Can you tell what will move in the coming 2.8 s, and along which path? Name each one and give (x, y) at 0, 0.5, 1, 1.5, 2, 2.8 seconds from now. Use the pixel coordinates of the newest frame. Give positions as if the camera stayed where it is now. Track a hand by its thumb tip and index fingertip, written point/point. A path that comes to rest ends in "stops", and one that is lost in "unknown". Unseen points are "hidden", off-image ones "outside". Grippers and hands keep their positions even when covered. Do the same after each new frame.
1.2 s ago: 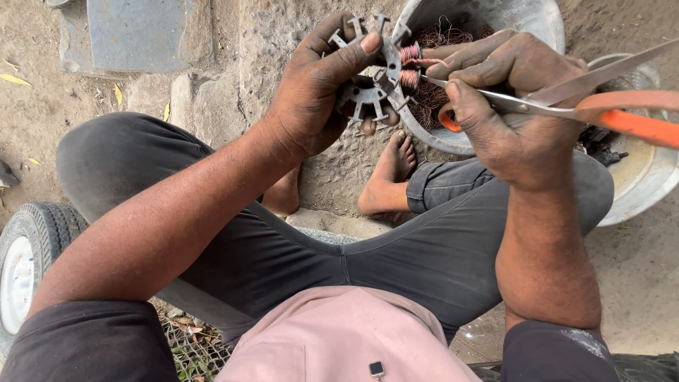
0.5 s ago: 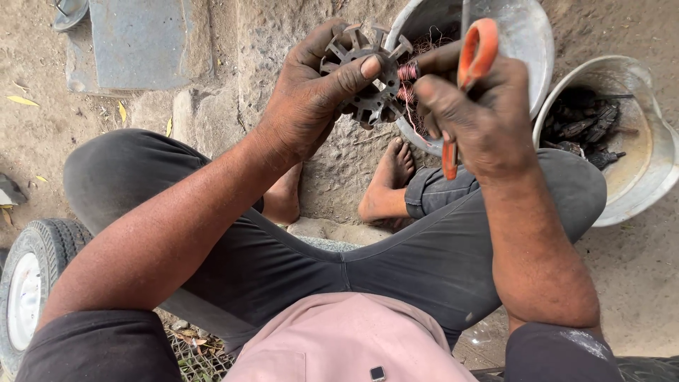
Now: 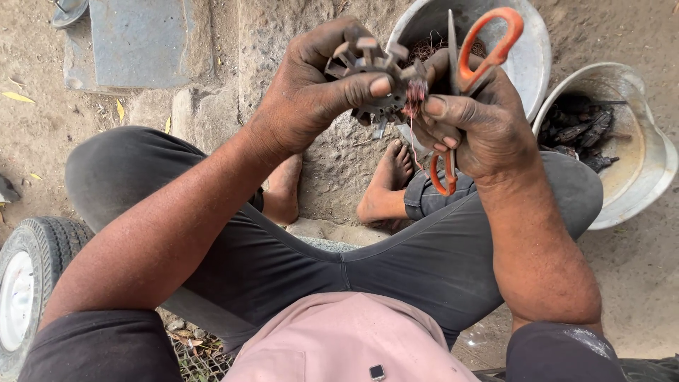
metal motor stator with copper windings: (377, 79) (377, 91) (378, 76) (360, 69) (361, 68) (356, 63)
orange-handled scissors: (464, 87) (464, 103) (475, 77) (465, 70) (462, 83) (491, 71)
left hand: (382, 90)/(382, 69) (390, 123)/(374, 93) (393, 90)/(372, 74) (376, 59)/(359, 52) (373, 56)/(364, 43) (370, 49)/(356, 45)
right hand: (434, 105)/(425, 94) (437, 108)/(435, 100) (446, 81)/(446, 78) (429, 67)/(431, 62) (428, 74)/(423, 74) (444, 60)/(436, 41)

